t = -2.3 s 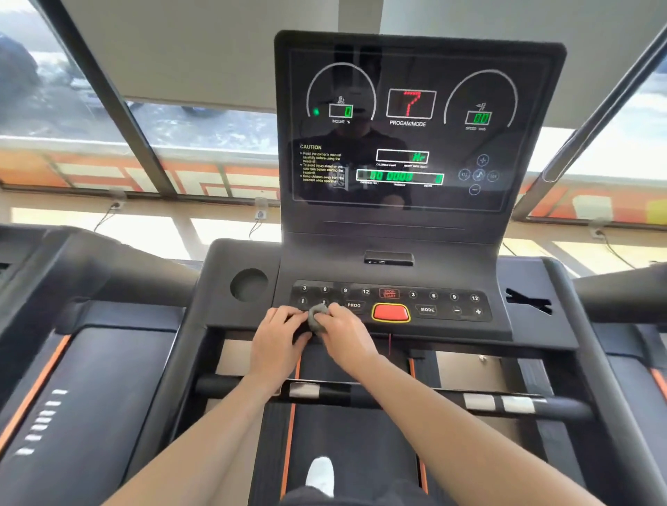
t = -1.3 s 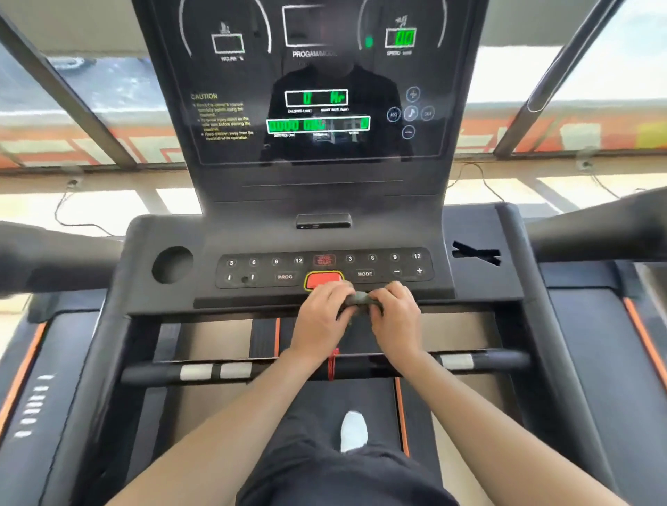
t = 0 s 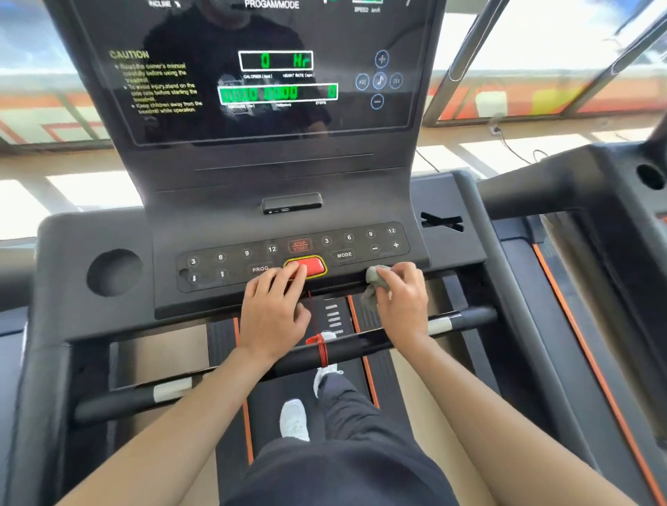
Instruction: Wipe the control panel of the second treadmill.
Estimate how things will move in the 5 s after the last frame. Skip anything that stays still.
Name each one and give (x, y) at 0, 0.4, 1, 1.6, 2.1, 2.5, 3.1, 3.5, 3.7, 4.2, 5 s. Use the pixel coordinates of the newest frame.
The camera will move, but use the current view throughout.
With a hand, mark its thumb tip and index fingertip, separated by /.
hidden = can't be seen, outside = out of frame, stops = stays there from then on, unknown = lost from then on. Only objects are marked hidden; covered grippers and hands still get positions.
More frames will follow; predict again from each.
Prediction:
gray-green cleaning cloth: (374, 283) (321, 286) (366, 191) (275, 208) (335, 203) (261, 208) (355, 216) (310, 229) (285, 233) (240, 223) (212, 218)
left hand: (294, 304)/(299, 269) (288, 307)/(295, 269) (252, 238)/(245, 210) (243, 239)/(238, 209) (239, 236)/(241, 206) (243, 234)/(240, 207) (247, 239)/(240, 209) (254, 233)/(242, 208) (268, 233)/(257, 212) (240, 233)/(232, 228) (207, 230)/(204, 221)
right hand: (382, 288)/(379, 275) (339, 288)/(325, 275) (375, 193)/(374, 171) (295, 211)/(275, 203) (346, 197)/(332, 192) (279, 208)/(261, 201) (368, 216)/(359, 204) (323, 225)/(315, 225) (304, 236)/(283, 220) (334, 231)/(329, 201) (332, 223)/(326, 197)

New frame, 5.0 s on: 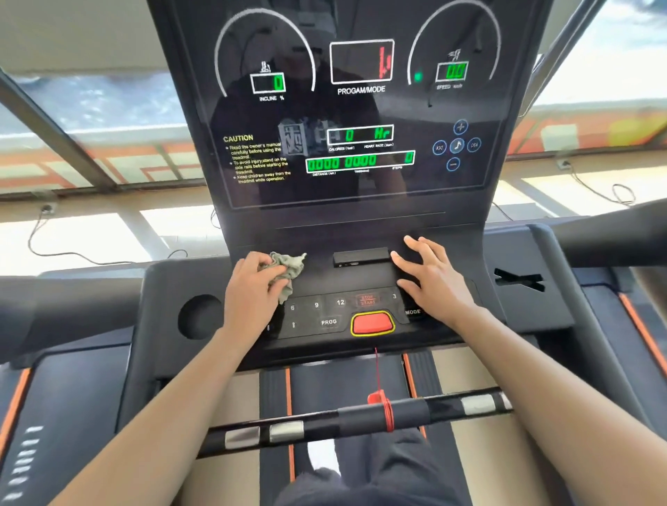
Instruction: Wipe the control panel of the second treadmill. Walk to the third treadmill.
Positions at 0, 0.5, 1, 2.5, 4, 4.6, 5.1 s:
gray-green cleaning cloth: (287, 270) (329, 268) (285, 262) (430, 305) outside outside outside
left hand: (281, 281)/(279, 272) (328, 278)/(324, 268) (286, 272)/(281, 263) (430, 296)/(424, 291) outside outside outside
right hand: (400, 279)/(395, 252) (413, 277)/(399, 253) (416, 277)/(402, 254) (431, 306)/(434, 296) outside outside outside

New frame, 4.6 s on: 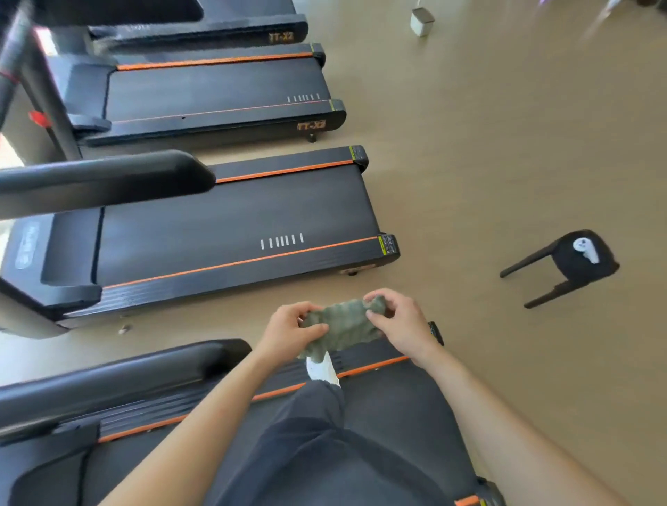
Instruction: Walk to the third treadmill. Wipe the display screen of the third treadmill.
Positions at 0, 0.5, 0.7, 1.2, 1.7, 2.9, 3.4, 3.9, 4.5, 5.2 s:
gray-green cleaning cloth: (342, 324) (315, 193) (307, 154) (258, 83) (180, 51) outside outside outside outside outside
left hand: (328, 329)/(327, 318) (291, 205)/(292, 208) (279, 167)/(282, 170) (239, 89)/(242, 88) (159, 61)/(161, 58) outside outside outside outside outside
right hand: (369, 316)/(366, 308) (343, 172)/(340, 176) (330, 134)/(324, 130) (277, 75)/(278, 72) (191, 43)/(190, 39) outside outside outside outside outside

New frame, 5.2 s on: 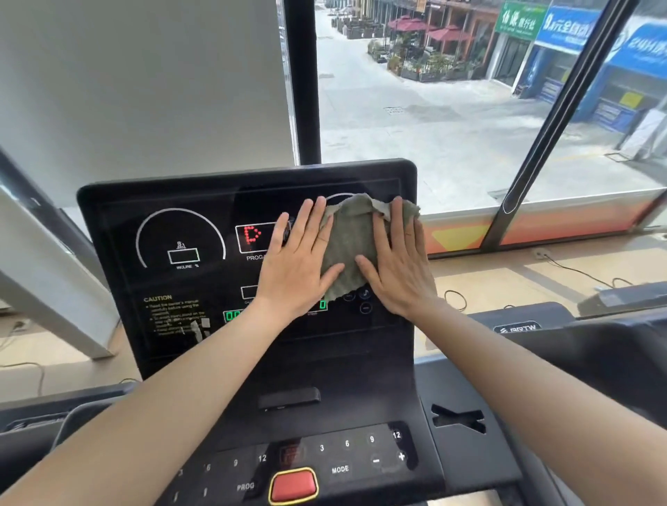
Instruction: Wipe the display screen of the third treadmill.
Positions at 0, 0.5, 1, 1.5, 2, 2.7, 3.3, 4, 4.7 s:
gray-green cleaning cloth: (351, 237) (244, 203) (226, 236) (343, 209) (343, 214) (374, 199) (313, 270) (277, 216) (146, 222)
left hand: (342, 260)/(324, 208) (246, 228)/(209, 179) (208, 240)/(208, 225) (258, 210)/(252, 174) (254, 214)/(250, 173) (254, 217)/(249, 173) (241, 252)/(245, 225) (261, 241)/(247, 219) (134, 250)/(120, 235)
right hand: (360, 252)/(382, 207) (254, 217)/(266, 168) (233, 264)/(233, 220) (352, 212)/(353, 198) (345, 215)/(347, 212) (373, 206)/(382, 194) (332, 281)/(326, 260) (293, 235)/(298, 184) (175, 258)/(160, 194)

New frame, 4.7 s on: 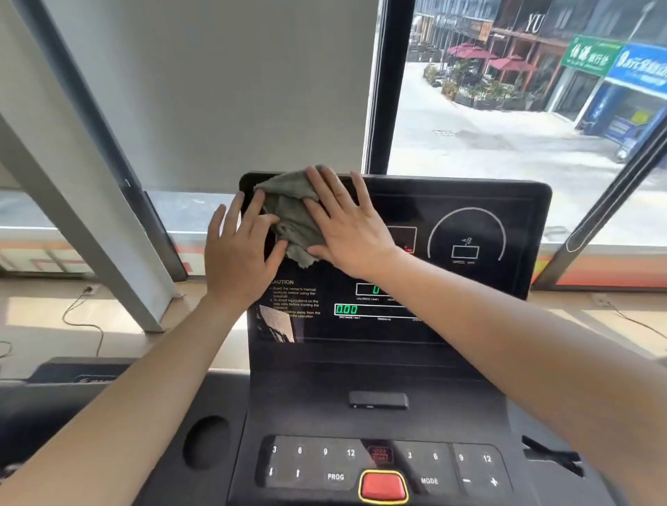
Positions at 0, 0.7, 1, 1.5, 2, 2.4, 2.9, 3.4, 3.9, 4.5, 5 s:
gray-green cleaning cloth: (293, 211) (286, 244) (279, 231) (304, 319) (392, 235) (486, 239) (441, 329) (309, 316) (318, 349) (457, 350) (448, 347)
left hand: (280, 234)/(267, 219) (272, 258)/(260, 226) (273, 244)/(249, 202) (297, 341)/(276, 305) (381, 262)/(378, 221) (473, 261)/(481, 223) (412, 339)/(434, 316) (295, 340)/(296, 305) (302, 378)/(305, 356) (440, 382)/(443, 348) (433, 365)/(435, 330)
right hand: (310, 247)/(310, 187) (308, 269)/(320, 229) (305, 243)/(302, 201) (335, 333)/(324, 303) (419, 259)/(423, 215) (508, 263)/(523, 223) (469, 345)/(463, 311) (332, 340)/(319, 309) (346, 380)/(334, 348) (474, 384)/(471, 356) (460, 371)/(461, 339)

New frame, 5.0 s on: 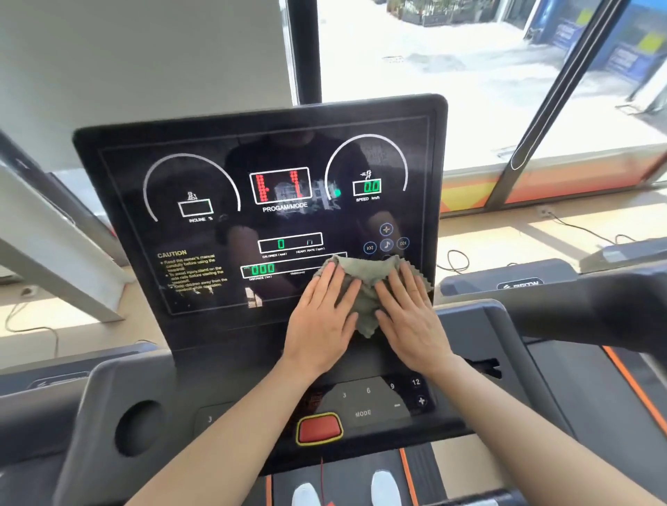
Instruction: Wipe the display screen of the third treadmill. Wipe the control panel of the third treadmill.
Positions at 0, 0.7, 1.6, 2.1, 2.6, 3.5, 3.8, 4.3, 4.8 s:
gray-green cleaning cloth: (368, 289) (201, 346) (363, 340) (386, 356) (299, 377) (273, 385) (336, 373) (417, 385) (387, 395)
left hand: (353, 309)/(353, 274) (178, 350)/(179, 345) (338, 348)/(343, 333) (357, 367)/(370, 355) (269, 382)/(279, 371) (255, 386)/(252, 384) (310, 379)/(313, 377) (389, 402)/(397, 396) (372, 401)/(371, 402)
right hand: (381, 309)/(381, 278) (233, 364)/(211, 333) (395, 333)/(384, 326) (404, 355)/(400, 338) (334, 379)/(322, 376) (314, 378)/(296, 382) (373, 365)/(356, 363) (445, 392)/(430, 379) (408, 397)/(407, 403)

